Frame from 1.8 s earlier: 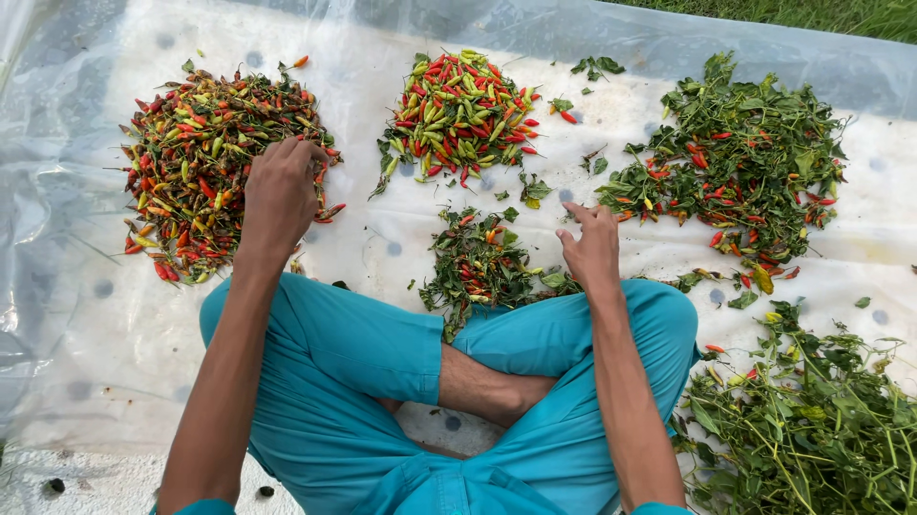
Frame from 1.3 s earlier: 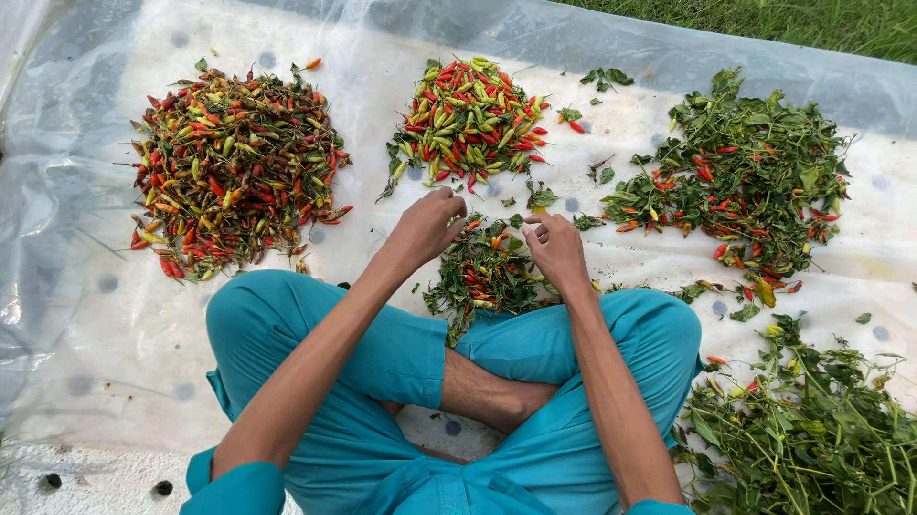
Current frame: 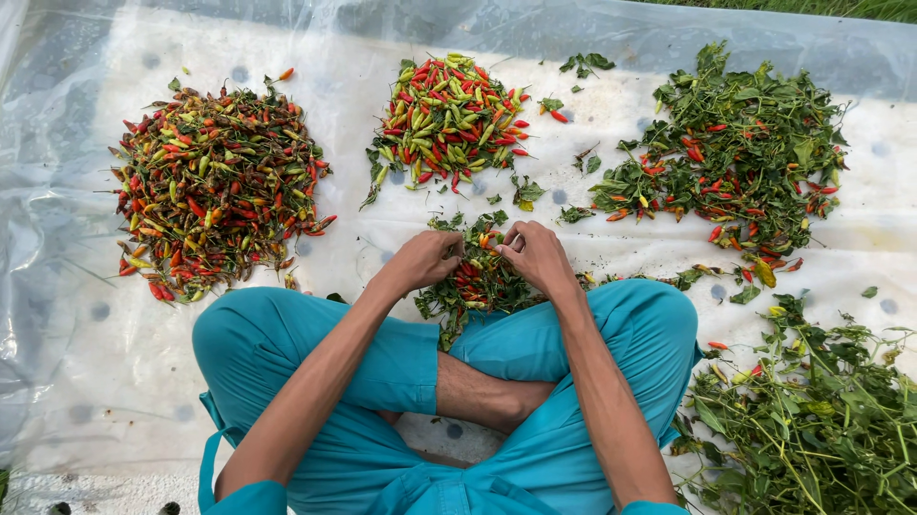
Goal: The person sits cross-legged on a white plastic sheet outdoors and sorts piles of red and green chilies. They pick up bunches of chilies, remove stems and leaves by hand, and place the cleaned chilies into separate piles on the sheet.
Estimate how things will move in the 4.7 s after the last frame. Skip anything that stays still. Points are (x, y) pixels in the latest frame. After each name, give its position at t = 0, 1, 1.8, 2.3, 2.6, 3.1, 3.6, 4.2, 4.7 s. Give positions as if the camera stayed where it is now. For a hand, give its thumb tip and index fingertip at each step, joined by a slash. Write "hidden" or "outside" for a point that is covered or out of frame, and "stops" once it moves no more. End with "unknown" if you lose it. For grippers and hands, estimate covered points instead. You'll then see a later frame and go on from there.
handful of withered chilies: hidden (304, 184) hidden hidden hidden (409, 243) (397, 227) (381, 207) hidden
left hand: (458, 260)/(458, 261) (306, 160)/(299, 170) (431, 258)/(428, 252) (413, 225)/(417, 219) (428, 271)/(413, 263) (418, 232)/(419, 231) (446, 243)/(428, 242) (380, 204)/(375, 203) (172, 121)/(166, 120)
right hand: (499, 251)/(505, 250) (493, 238)/(496, 238) (492, 246)/(494, 245) (492, 248)/(494, 246) (492, 249)/(494, 248) (492, 250)/(494, 248) (491, 251)/(493, 249) (481, 245)/(486, 244) (482, 245)/(488, 241)

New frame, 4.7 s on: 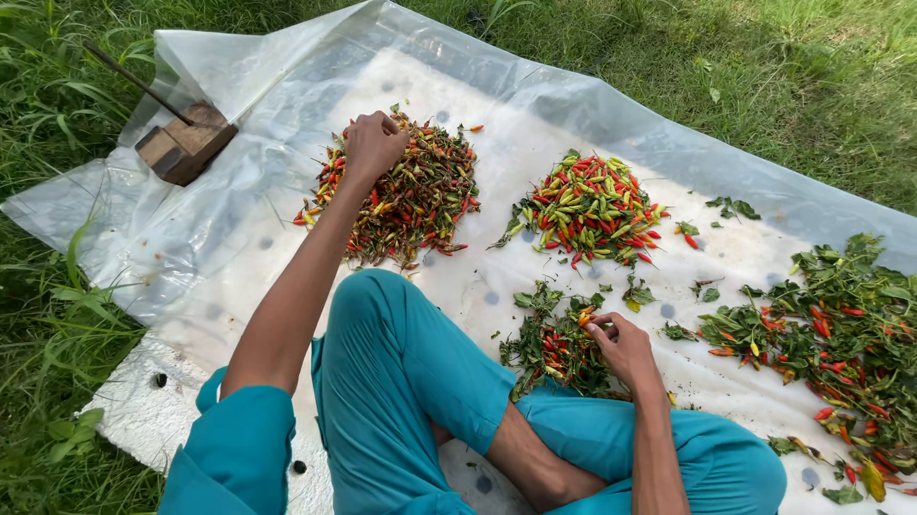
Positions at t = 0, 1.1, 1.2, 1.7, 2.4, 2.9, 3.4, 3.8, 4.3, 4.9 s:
left hand: (400, 137)/(396, 134) (538, 304)/(550, 298) (554, 322)/(559, 321) (550, 313)/(549, 321) (559, 354)/(559, 351) (559, 321)/(560, 332) (579, 347)/(574, 343) (569, 316)/(565, 325) (588, 348)/(580, 348) (558, 285)/(564, 288)
right hand: (589, 327)/(593, 327) (588, 332)/(585, 328) (583, 336)/(581, 330) (590, 336)/(587, 332) (599, 334)/(596, 331) (600, 332)/(598, 331) (605, 332)/(603, 330) (604, 332)/(604, 335) (614, 327)/(613, 329) (614, 325)/(611, 327)

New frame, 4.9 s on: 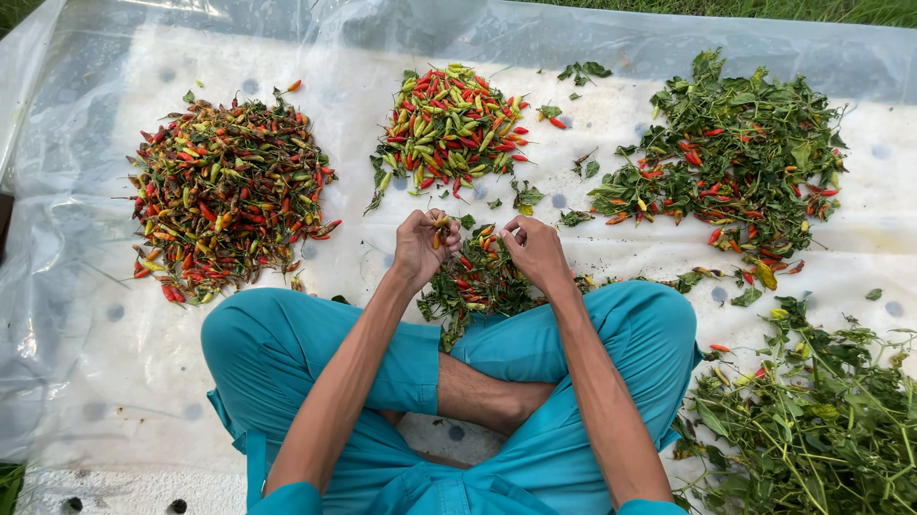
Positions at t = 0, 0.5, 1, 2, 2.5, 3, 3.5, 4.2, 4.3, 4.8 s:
left hand: (432, 221)/(440, 220) (425, 208)/(436, 215) (456, 270)/(443, 267) (452, 258)/(456, 263) (448, 285)/(451, 274) (450, 265)/(436, 268) (364, 203)/(369, 214) (347, 193)/(348, 186) (402, 231)/(405, 226) (433, 262)/(442, 259)

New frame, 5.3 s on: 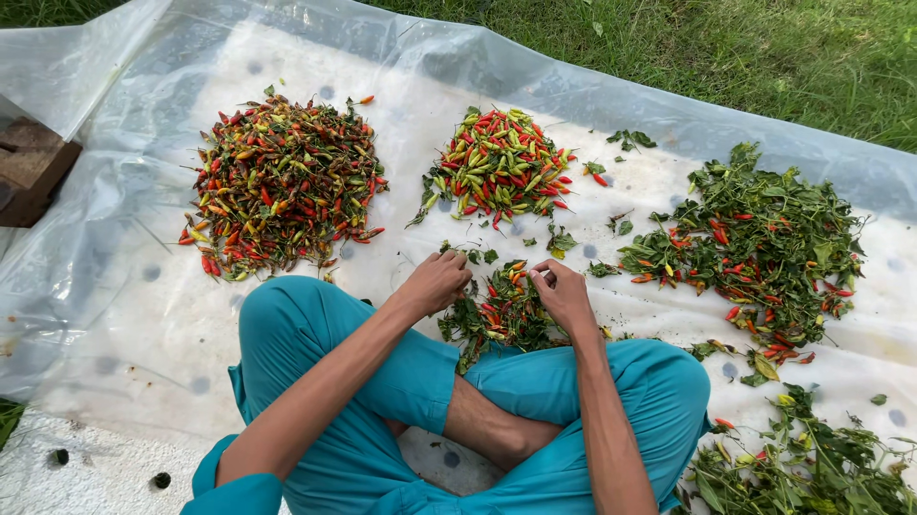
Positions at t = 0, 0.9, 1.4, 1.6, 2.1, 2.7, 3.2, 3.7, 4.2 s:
leafy green chili sprig: hidden (493, 259) (487, 258) (487, 259) (545, 270) (590, 246) stops
orange-red chili: hidden hidden hidden (494, 255) (475, 252) hidden hidden (488, 290) hidden
left hand: (455, 292)/(457, 287) (489, 267)/(495, 257) (482, 252)/(484, 252) (485, 250)/(487, 251) (476, 240)/(470, 251) (476, 251)/(467, 252) (505, 256)/(509, 266) (504, 280)/(502, 289) (502, 283)/(499, 297)
right hand: (531, 273)/(530, 277) (511, 288)/(504, 266) (495, 289)/(491, 288) (488, 290)/(498, 273) (549, 250)/(538, 256) (538, 296)/(546, 280) (528, 279)/(526, 276) (520, 277)/(514, 283) (509, 283)/(509, 291)

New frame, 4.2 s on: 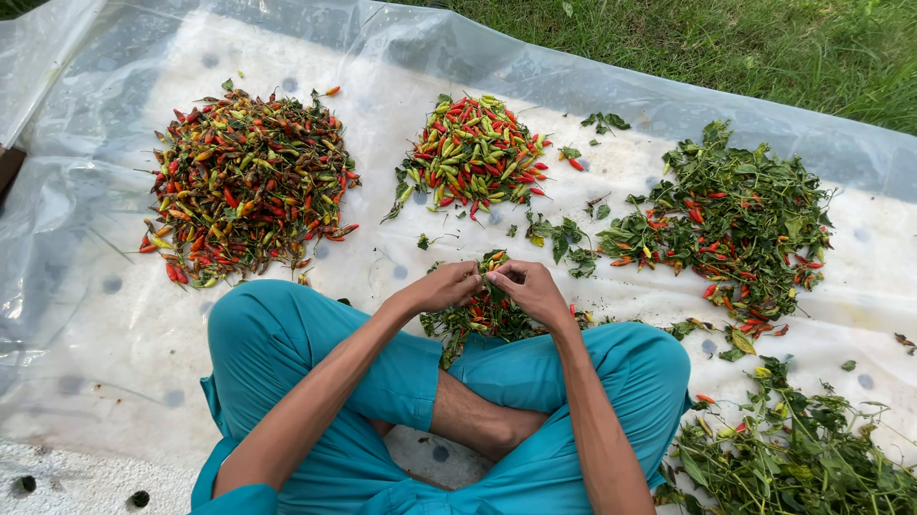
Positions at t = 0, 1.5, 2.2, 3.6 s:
left hand: (481, 276)/(479, 290) (453, 277)/(454, 276) (450, 297)/(438, 292) (472, 281)/(468, 299)
right hand: (487, 275)/(488, 284) (547, 248)/(549, 242) (500, 276)/(500, 272) (481, 280)/(481, 280)

